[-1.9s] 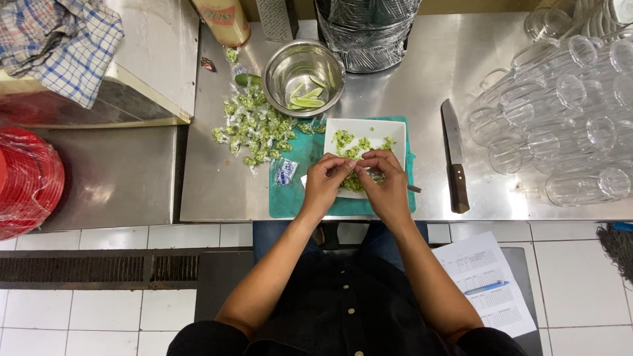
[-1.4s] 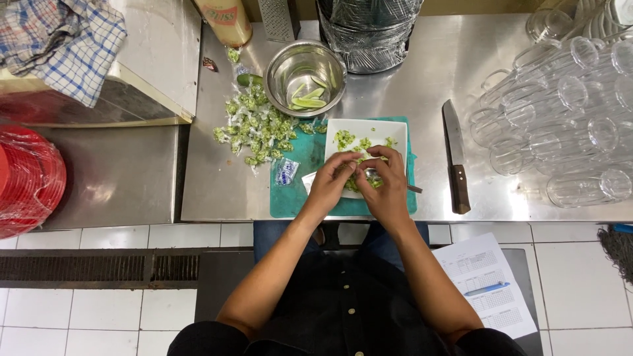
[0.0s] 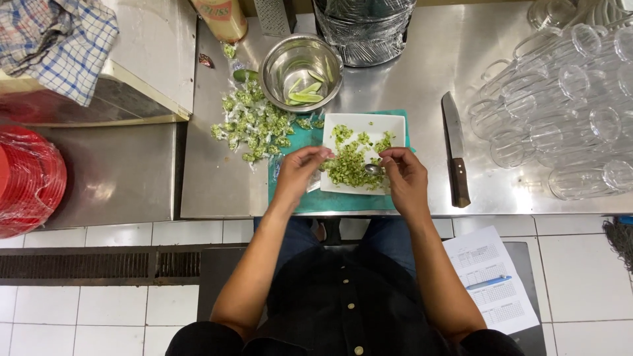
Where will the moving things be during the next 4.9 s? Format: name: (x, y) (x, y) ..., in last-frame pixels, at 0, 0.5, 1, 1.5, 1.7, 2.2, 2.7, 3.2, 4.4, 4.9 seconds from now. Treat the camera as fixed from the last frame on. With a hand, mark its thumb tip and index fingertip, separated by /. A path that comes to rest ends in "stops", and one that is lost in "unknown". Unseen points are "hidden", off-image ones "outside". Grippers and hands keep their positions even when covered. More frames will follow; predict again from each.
small clear bag of chopped greens: (322, 163) (275, 162) (242, 149) (254, 164) stops
plastic bag pack with blue label: (278, 165) (278, 165) (278, 165) (278, 165) (278, 165) (281, 162) (285, 168) (283, 178) (292, 173) (287, 171)
small clear plastic bag: hidden hidden hidden hidden hidden hidden hidden hidden (307, 163) (320, 145)
left hand: (327, 153)/(330, 150) (276, 150)/(276, 144) (243, 140)/(238, 133) (251, 150)/(245, 137) (255, 148)/(251, 135) (313, 183)/(308, 177) (291, 174)/(287, 169) (291, 178)/(280, 160) (302, 175)/(295, 157) (296, 175)/(289, 157)
right hand: (387, 157)/(381, 155) (387, 160)/(380, 159) (386, 161)/(379, 160) (387, 161)/(381, 158) (389, 161)/(382, 159) (387, 163)/(381, 162) (379, 169)/(374, 168) (365, 175)/(358, 172) (320, 153)/(315, 157) (340, 136)/(332, 141)

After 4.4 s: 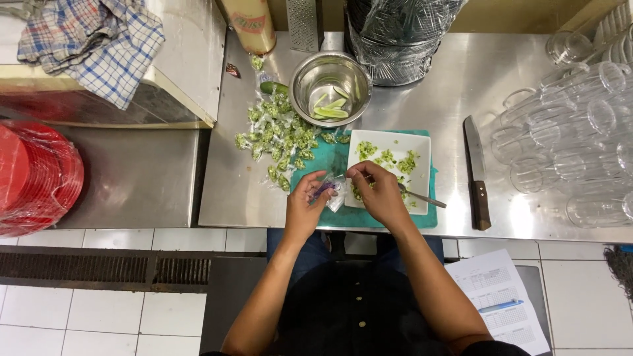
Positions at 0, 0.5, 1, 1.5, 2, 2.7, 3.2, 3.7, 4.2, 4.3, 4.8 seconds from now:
plastic bag pack with blue label: (322, 188) (314, 185) (316, 184) (315, 177) stops
small clear plastic bag: (338, 179) (354, 163) (346, 174) (349, 180) (352, 184) (365, 177) (353, 182) (368, 180) (378, 175) (379, 175) (357, 182)
left hand: (331, 190)/(325, 172) (324, 190)/(318, 172) (340, 188)/(328, 167) (335, 182)/(351, 190) (313, 175)/(335, 178) (354, 206)/(335, 161) (351, 194)/(353, 172) (325, 185)/(324, 164) (318, 172)/(307, 144) (318, 169)/(315, 138) (372, 204)/(355, 157)
right hand: (353, 170)/(347, 174) (375, 155)/(366, 159) (358, 170)/(358, 167) (366, 175)/(363, 182) (368, 183)/(362, 183) (376, 170)/(375, 169) (371, 178)/(371, 176) (380, 173)/(375, 172) (394, 170)/(389, 166) (395, 169)/(391, 165) (368, 184)/(365, 179)

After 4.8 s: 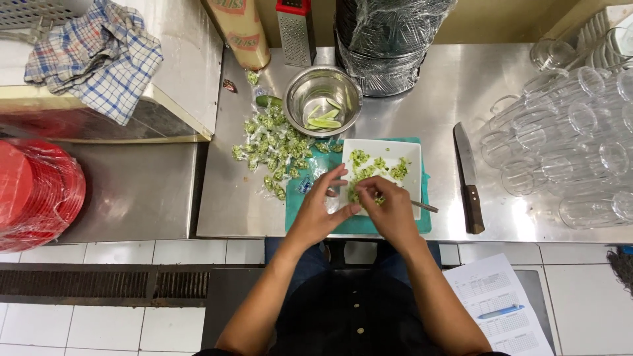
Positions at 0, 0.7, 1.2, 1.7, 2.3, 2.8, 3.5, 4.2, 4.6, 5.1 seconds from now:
small clear plastic bag: (347, 190) (352, 199) (351, 198) (347, 195) (353, 198) (355, 202) (351, 203) (350, 205) (355, 211) (346, 200)
small clear plastic bag: hidden hidden hidden (333, 194) (320, 173) stops
left hand: (361, 210)/(344, 166) (340, 192)/(345, 183) (340, 193)/(344, 188) (330, 186)/(335, 186) (325, 183)/(329, 183) (362, 211)/(357, 195) (353, 203)/(357, 202) (343, 198)/(347, 204) (349, 204)/(350, 209) (339, 201)/(340, 187)
right hand: (358, 191)/(354, 186) (370, 187)/(369, 196) (367, 184)/(362, 198) (370, 192)/(364, 186) (368, 194)/(364, 194) (355, 199)/(354, 196) (353, 207)/(356, 207) (351, 205)/(356, 196) (364, 208)/(354, 194) (350, 210)/(350, 186)

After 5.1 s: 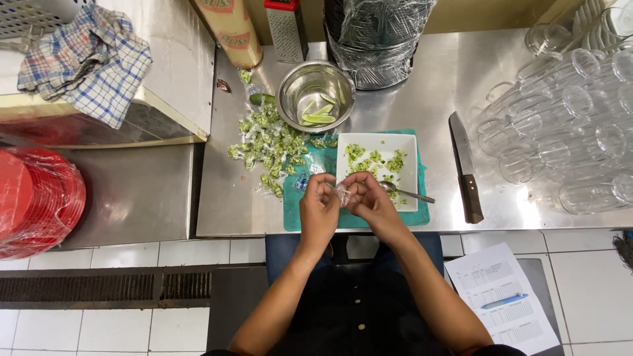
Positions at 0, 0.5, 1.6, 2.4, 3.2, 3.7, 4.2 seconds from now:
small clear plastic bag: (341, 194) (344, 194) (348, 208) (356, 217) (356, 209) (354, 200) (354, 192)
left hand: (334, 195)/(334, 181) (336, 193)/(339, 181) (343, 204)/(343, 200) (358, 217)/(360, 210) (356, 205)/(356, 202) (360, 202)/(361, 194) (360, 194)/(360, 189)
right hand: (345, 204)/(344, 180) (355, 189)/(356, 181) (357, 206)/(360, 195) (365, 213)/(362, 198) (365, 210)/(369, 196) (369, 201)/(361, 191) (372, 193)/(365, 182)

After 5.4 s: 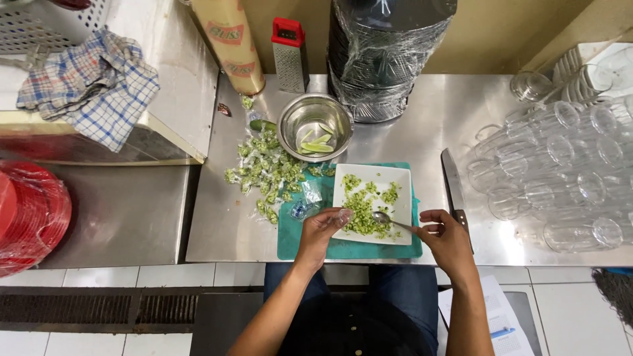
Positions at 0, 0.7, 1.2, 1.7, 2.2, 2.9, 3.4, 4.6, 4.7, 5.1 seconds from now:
metal spoon: (400, 224) (379, 210) (378, 209) (387, 208) (386, 214) (368, 215) (386, 211) (395, 208) stops
right hand: (413, 230)/(421, 217) (384, 211)/(382, 205) (384, 204)/(372, 206) (410, 202)/(391, 207) (406, 202)/(389, 210) (376, 202)/(364, 213) (409, 200)/(395, 209) (420, 200)/(403, 206) (423, 200)/(405, 206) (427, 200)/(410, 206)

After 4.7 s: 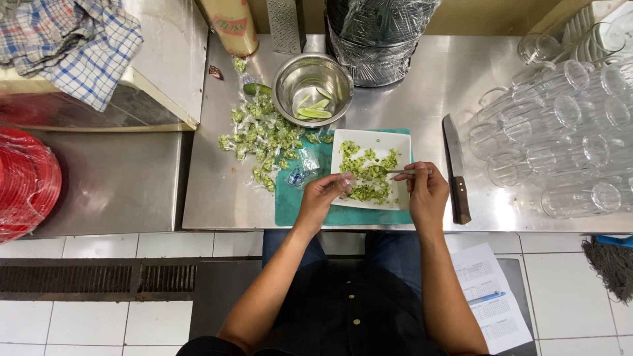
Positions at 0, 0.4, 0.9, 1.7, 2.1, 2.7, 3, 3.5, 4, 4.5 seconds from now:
metal spoon: (395, 172) (397, 173) (373, 177) (373, 173) (385, 174) (373, 179) (371, 180) (388, 173) (397, 187) (389, 187)
left hand: (349, 183)/(350, 176) (347, 180)/(349, 175) (352, 188)/(349, 177) (347, 185)/(351, 180) (348, 181)/(351, 179) (347, 182)/(352, 182) (352, 184)/(354, 182) (338, 173)/(347, 175) (342, 177)/(345, 171) (342, 177)/(347, 173)
right hand: (421, 165)/(403, 171) (426, 165)/(408, 171) (388, 162)/(374, 174) (396, 163)/(383, 171) (412, 164)/(395, 172) (399, 166)/(383, 175) (393, 169)/(377, 178) (416, 165)/(401, 172) (409, 189)/(412, 189) (379, 183)/(377, 180)

